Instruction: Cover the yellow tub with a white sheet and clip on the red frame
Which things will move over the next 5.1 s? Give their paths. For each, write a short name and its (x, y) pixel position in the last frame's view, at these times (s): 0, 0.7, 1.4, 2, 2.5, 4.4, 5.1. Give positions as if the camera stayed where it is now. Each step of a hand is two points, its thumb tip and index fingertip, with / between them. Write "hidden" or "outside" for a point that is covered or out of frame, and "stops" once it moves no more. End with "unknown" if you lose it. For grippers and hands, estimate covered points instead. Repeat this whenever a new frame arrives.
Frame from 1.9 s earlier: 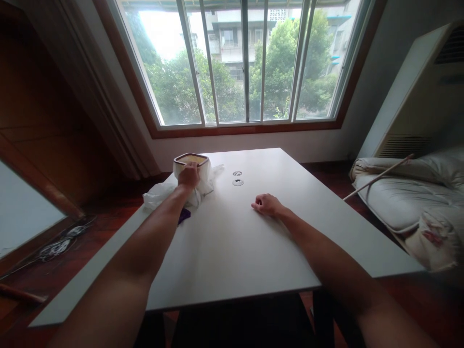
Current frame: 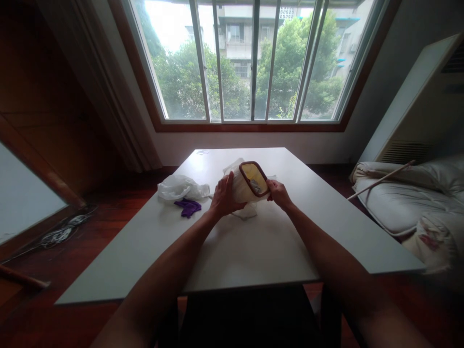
yellow plastic tub: (246, 184) (240, 183) (242, 183) (242, 182) (247, 184) (236, 182) (237, 186)
red square rim frame: (254, 179) (249, 178) (252, 179) (252, 176) (258, 173) (325, 192) (324, 191)
left hand: (245, 203)/(231, 171) (242, 202)/(226, 171) (243, 202)/(227, 171) (244, 202)/(229, 170) (245, 202)/(231, 171) (238, 197)/(226, 175) (229, 181)/(226, 171)
right hand: (266, 178)/(264, 185) (255, 189)/(256, 190) (256, 190)/(258, 190) (259, 186)/(261, 189) (270, 178)/(270, 180) (300, 181)/(302, 181) (262, 186)/(261, 176)

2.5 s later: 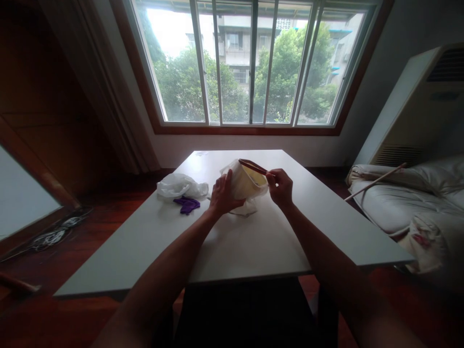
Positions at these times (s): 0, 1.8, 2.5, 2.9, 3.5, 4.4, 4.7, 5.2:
yellow plastic tub: (245, 182) (235, 181) (236, 183) (241, 187) (247, 185) stops
red square rim frame: (255, 167) (319, 190) stops
left hand: (243, 201)/(230, 169) (236, 195)/(225, 174) (228, 179)/(225, 169) (238, 188)/(235, 182) (242, 194)/(234, 172) (233, 201)/(224, 182) (223, 206)/(216, 199) (214, 189)/(214, 191)
right hand: (267, 175)/(267, 177) (296, 181)/(298, 181) (260, 184)/(259, 175) (263, 179)/(257, 180) (262, 181)/(262, 175) (267, 182)/(266, 179) (268, 195)/(266, 187) (270, 182)/(272, 188)

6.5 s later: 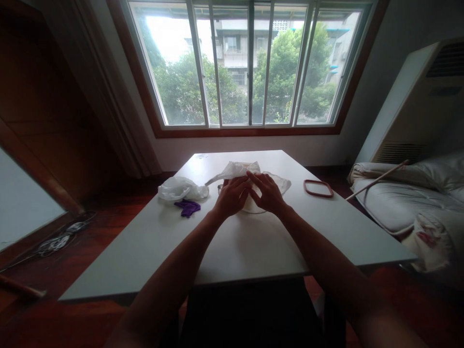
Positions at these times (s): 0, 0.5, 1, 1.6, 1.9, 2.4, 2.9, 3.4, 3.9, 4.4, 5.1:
yellow plastic tub: (245, 186) (245, 186) (242, 183) (235, 179) (232, 176) (235, 180) (244, 185) (235, 176) (226, 173) (228, 174) (241, 183)
white plastic liner bag with trash: (245, 176) (248, 177) (248, 180) (248, 183) (249, 184) (257, 191) (261, 196) (258, 193) (249, 184) (251, 187) (263, 186)
left hand: (248, 190)/(252, 189) (230, 181)/(231, 175) (232, 186)/(228, 174) (240, 193)/(231, 184) (237, 193)/(227, 183) (235, 192)/(234, 186) (241, 196)/(246, 192) (231, 193)/(233, 186) (225, 188)/(227, 182) (228, 190)/(228, 183) (238, 195)/(243, 190)
right hand: (251, 190)/(247, 172) (263, 177)/(263, 168) unknown

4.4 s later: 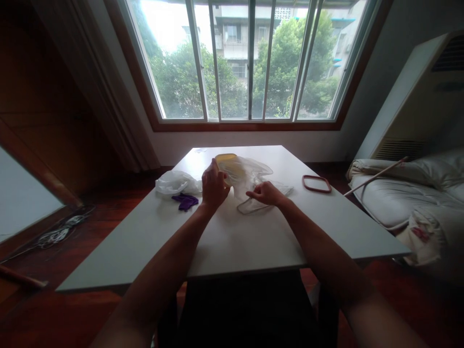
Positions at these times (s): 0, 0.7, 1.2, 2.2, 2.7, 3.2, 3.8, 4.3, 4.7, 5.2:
yellow plastic tub: (225, 167) (239, 177) (240, 177) (226, 168) (226, 168) (218, 172) (216, 173) (212, 170) stops
white plastic liner bag with trash: (249, 181) (261, 180) (257, 181) (247, 173) (268, 168) (268, 172) (269, 177) (258, 181) (245, 182) (242, 181)
left hand: (225, 184)/(226, 177) (236, 189)/(241, 184) (237, 189)/(241, 183) (232, 183)/(226, 174) (231, 182)/(224, 175) (225, 179)/(213, 169) (217, 177)/(202, 165) (236, 186)/(234, 182) (243, 200)/(251, 186) (233, 190)/(235, 182)
right hand: (248, 194)/(255, 199) (247, 198)/(255, 164) (256, 192)/(257, 175) (263, 177)/(262, 183) (291, 163)/(289, 166) unknown

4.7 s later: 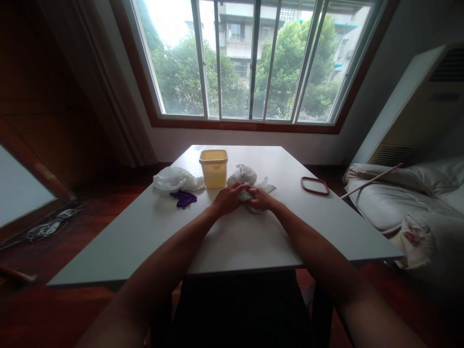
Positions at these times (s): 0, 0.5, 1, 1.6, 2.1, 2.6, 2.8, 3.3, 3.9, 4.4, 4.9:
left hand: (242, 199)/(250, 186) (232, 189)/(235, 181) (250, 191)/(241, 179) (243, 191)/(242, 187) (233, 181)/(231, 177) (238, 196)/(240, 188) (233, 184)/(234, 181) (208, 171)/(206, 165) (241, 203)/(248, 185) (228, 196)/(243, 190) (202, 177)/(210, 168)
right hand: (248, 201)/(242, 197) (259, 191)/(260, 188) (252, 188)/(246, 178) (247, 194)/(240, 188) (252, 193)/(247, 189) (249, 200)/(243, 199) (253, 199)/(246, 195) (255, 193)/(253, 172) (248, 198)/(241, 193) (249, 195)/(243, 185) (273, 190)/(270, 182)

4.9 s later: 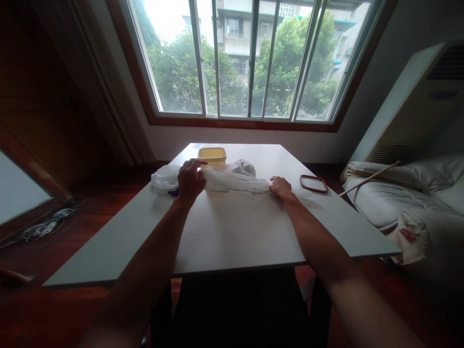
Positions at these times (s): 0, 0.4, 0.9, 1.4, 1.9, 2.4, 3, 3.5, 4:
left hand: (201, 175)/(209, 166) (247, 194)/(242, 181) (227, 202)/(214, 184) (232, 191)/(229, 197) (234, 178)/(236, 174) (246, 198)/(244, 182) (245, 202)/(246, 187) (242, 207)/(244, 199) (240, 205)/(240, 198)
right hand: (272, 189)/(270, 180) (255, 182)/(257, 183) (244, 205)/(248, 182) (255, 192)/(257, 190) (238, 206)/(239, 195) (244, 199)/(240, 196) (244, 201)/(240, 198) (245, 200)/(230, 190) (245, 202)/(227, 186)

